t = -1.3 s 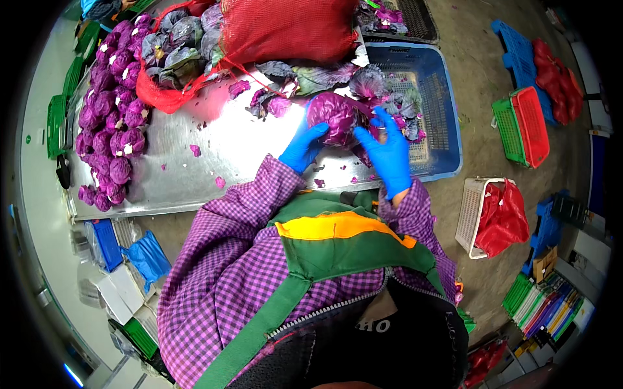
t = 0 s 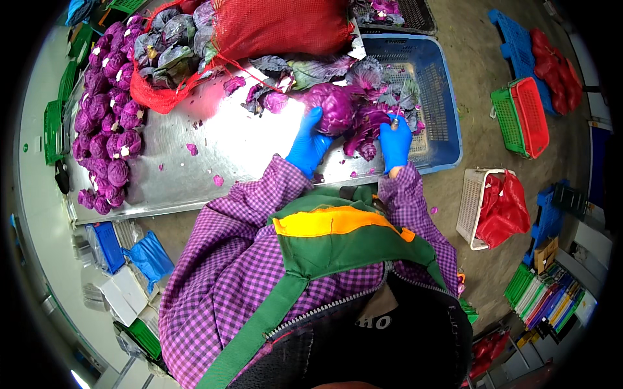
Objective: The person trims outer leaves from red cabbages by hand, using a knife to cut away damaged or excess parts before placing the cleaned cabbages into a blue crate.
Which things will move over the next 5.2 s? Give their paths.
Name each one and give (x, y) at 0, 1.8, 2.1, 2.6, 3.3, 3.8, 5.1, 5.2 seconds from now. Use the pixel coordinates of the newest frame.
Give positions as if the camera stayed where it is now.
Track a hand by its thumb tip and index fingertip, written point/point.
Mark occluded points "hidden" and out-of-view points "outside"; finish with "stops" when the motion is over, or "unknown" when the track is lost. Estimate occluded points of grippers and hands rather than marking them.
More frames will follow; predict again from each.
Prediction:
purple cabbage head: (329, 109) (328, 107) (325, 110) (324, 105) (332, 115) (333, 112) (312, 100) (312, 101)
trimming knife: (395, 121) (368, 102) (334, 116) (334, 99) hidden hidden (355, 109) (355, 108)
left hand: (320, 110)/(325, 97) (305, 103)/(324, 106) (302, 97)/(325, 110) (303, 90)/(325, 109) (346, 131)/(320, 96) (345, 132)/(316, 98) (315, 134)/(299, 76) (311, 134)/(299, 77)
right hand: (383, 120)/(388, 113) (361, 116)/(364, 102) (344, 132)/(346, 102) (333, 109)/(339, 86) (393, 114)/(406, 100) (345, 115)/(348, 95) (326, 131)/(346, 95) (327, 132)/(345, 96)

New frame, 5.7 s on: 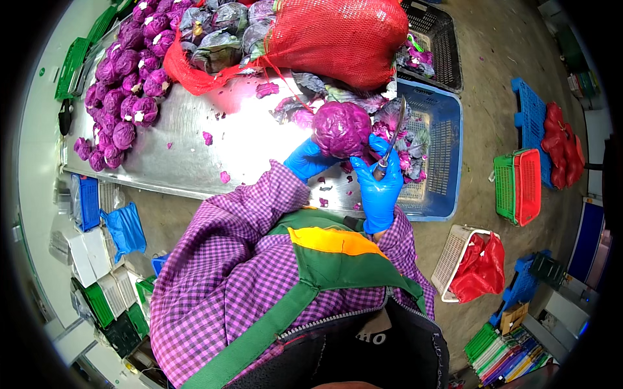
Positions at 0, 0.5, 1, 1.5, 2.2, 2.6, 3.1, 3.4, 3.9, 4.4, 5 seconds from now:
purple cabbage head: (341, 129) (347, 129) (342, 139) (345, 146) (342, 143) (349, 157) (347, 146) (350, 158) (343, 165) (340, 179) (336, 170)
trimming knife: (390, 146) (393, 144) (381, 126) (388, 135) (397, 150) (403, 155) (349, 146) (364, 148) (383, 145) (362, 167) (363, 165)
left hand: (317, 146)/(343, 121) (343, 155)/(341, 108) (351, 165)/(333, 110) (354, 172)/(336, 123) (345, 158)/(334, 116) (350, 172)/(352, 131) (356, 169)/(342, 127) (355, 177)/(346, 137) (346, 185)/(344, 144) (337, 189)/(352, 162) (331, 180)/(345, 150)
right hand: (353, 161)/(375, 139) (362, 158)/(384, 133) (372, 144)/(376, 131) (367, 144)/(376, 131) (385, 148)/(400, 130) (388, 156)/(391, 146) (353, 163)/(364, 139) (362, 166)/(370, 143) (375, 156)/(372, 152) (363, 175)/(358, 158) (359, 173)/(361, 154)

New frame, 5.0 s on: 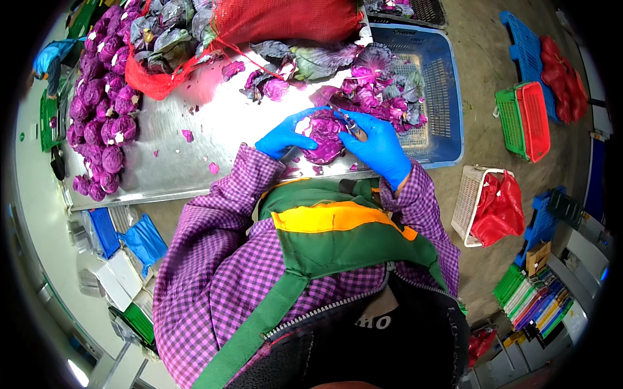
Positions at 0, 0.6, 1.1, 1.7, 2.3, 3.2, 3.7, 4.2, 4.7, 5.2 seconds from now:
purple cabbage head: (320, 135) (326, 120) (324, 108) (315, 106) (323, 103) (329, 110) (328, 110) (318, 99) (321, 104) (327, 116)
trimming knife: (349, 124) (377, 107) (365, 111) (402, 112) (360, 102) (363, 91) (376, 101) (354, 95) (383, 105) (411, 91)
left hand: (316, 147)/(327, 111) (317, 143)/(324, 93) (328, 134)/(315, 79) (300, 116)/(301, 90) (299, 103)/(311, 90) (323, 110)/(318, 91) (315, 105)/(318, 96) (299, 103)/(309, 89) (305, 111)/(308, 80) (329, 153)/(318, 83)
right hand: (346, 133)/(343, 113) (357, 115)/(358, 112) (340, 125)/(357, 96) (380, 116)/(384, 117) (348, 114)/(352, 87) (348, 121)/(361, 102) (362, 109)/(365, 95) (337, 111)/(347, 97) (358, 119)/(366, 98) (387, 95)/(392, 96)

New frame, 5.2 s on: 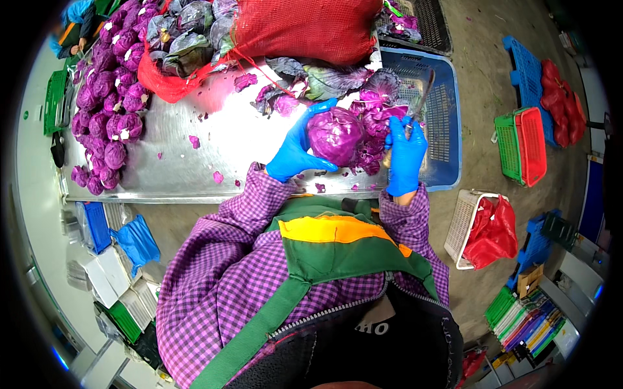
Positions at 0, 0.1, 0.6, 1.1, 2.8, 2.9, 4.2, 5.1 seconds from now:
purple cabbage head: (335, 136) (332, 135) (332, 135) (329, 130) (323, 137) (324, 137) (206, 125) (138, 99)
trimming knife: (415, 117) (413, 119) (358, 117) (369, 131) (364, 128) (355, 111) (373, 124) (373, 115)
red cabbage with greyish outer leaves: (186, 53) (186, 53) (186, 53) (186, 53) (186, 53) (186, 53) (186, 53) (201, 52)
left hand: (335, 172)/(329, 104) (332, 171)/(327, 102) (344, 166)/(324, 108) (339, 152)/(320, 105) (319, 144)/(319, 107) (320, 145)/(322, 109) (184, 128)/(196, 114) (201, 42)/(190, 36)
right hand: (391, 120)/(396, 121) (392, 122)/(396, 120) (354, 138)/(361, 131) (354, 134)/(364, 120) (350, 134)/(355, 117) (348, 137)/(353, 118) (372, 126)/(375, 115) (363, 116)/(367, 106)

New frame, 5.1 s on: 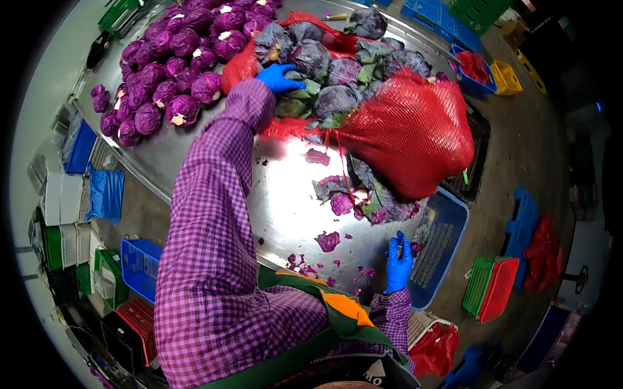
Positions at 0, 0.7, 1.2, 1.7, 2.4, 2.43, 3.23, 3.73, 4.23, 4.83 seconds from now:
trimming knife: (400, 243) (354, 198) (368, 197) (383, 197) (403, 238) (403, 239) (417, 271) (379, 271) (376, 265) (377, 248)
red cabbage with greyish outer leaves: (295, 95) (323, 223) (366, 246) (368, 240) (367, 252) (366, 251) (382, 252) (385, 250) (384, 249) (354, 231)
left hand: (300, 85)/(291, 68) (320, 255)/(328, 244) (373, 249)/(384, 242) (361, 238)/(365, 217) (364, 231)/(371, 215) (364, 224)/(370, 212) (374, 269)/(388, 225) (380, 265)/(390, 222) (381, 262)/(394, 221) (359, 238)/(341, 205)
right hand: (393, 241)/(398, 233) (345, 213)/(353, 193) (366, 243)/(375, 221) (372, 225)/(383, 217) (401, 258)/(408, 254) (403, 259)/(414, 252) (412, 268)/(424, 267) (373, 275)/(379, 269) (373, 268)/(375, 267) (369, 248)/(388, 232)

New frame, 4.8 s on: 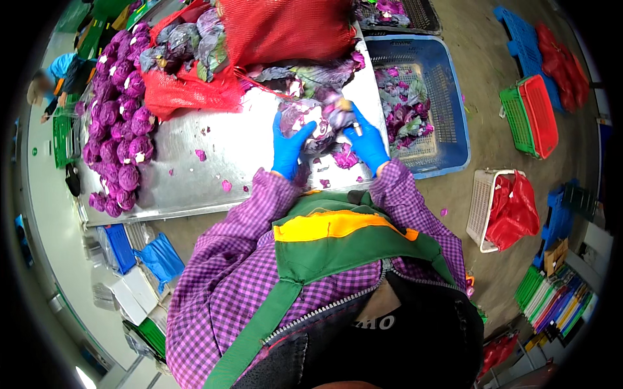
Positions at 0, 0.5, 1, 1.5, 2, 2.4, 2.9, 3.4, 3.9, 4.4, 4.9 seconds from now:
trimming knife: (354, 126) (354, 116) (372, 127) (369, 134) (371, 124) (378, 111) (379, 108) (380, 106) (380, 104) (379, 123) (371, 115)
red cabbage with greyish outer leaves: (306, 124) (347, 131) (345, 125) (343, 122) (347, 126) (348, 126) (347, 119) (352, 126) (354, 128) (352, 123) (355, 119)
left hand: (312, 127)/(285, 112) (354, 136)/(341, 101) (346, 122)/(334, 99) (349, 127)/(325, 108) (352, 131)/(330, 105) (355, 132)/(329, 105) (352, 126)/(336, 91) (358, 141)/(337, 98) (359, 149)/(339, 101) (363, 144)/(337, 95) (365, 138)/(344, 94)
right hand: (346, 131)/(353, 104) (366, 134)/(369, 109) (370, 140)/(380, 114) (362, 145)/(376, 121) (374, 137)/(382, 109) (374, 113)/(381, 101) (409, 133)/(424, 117) (380, 124)/(385, 113) (377, 105)/(378, 99) (375, 133)/(388, 106) (367, 123)/(376, 101)

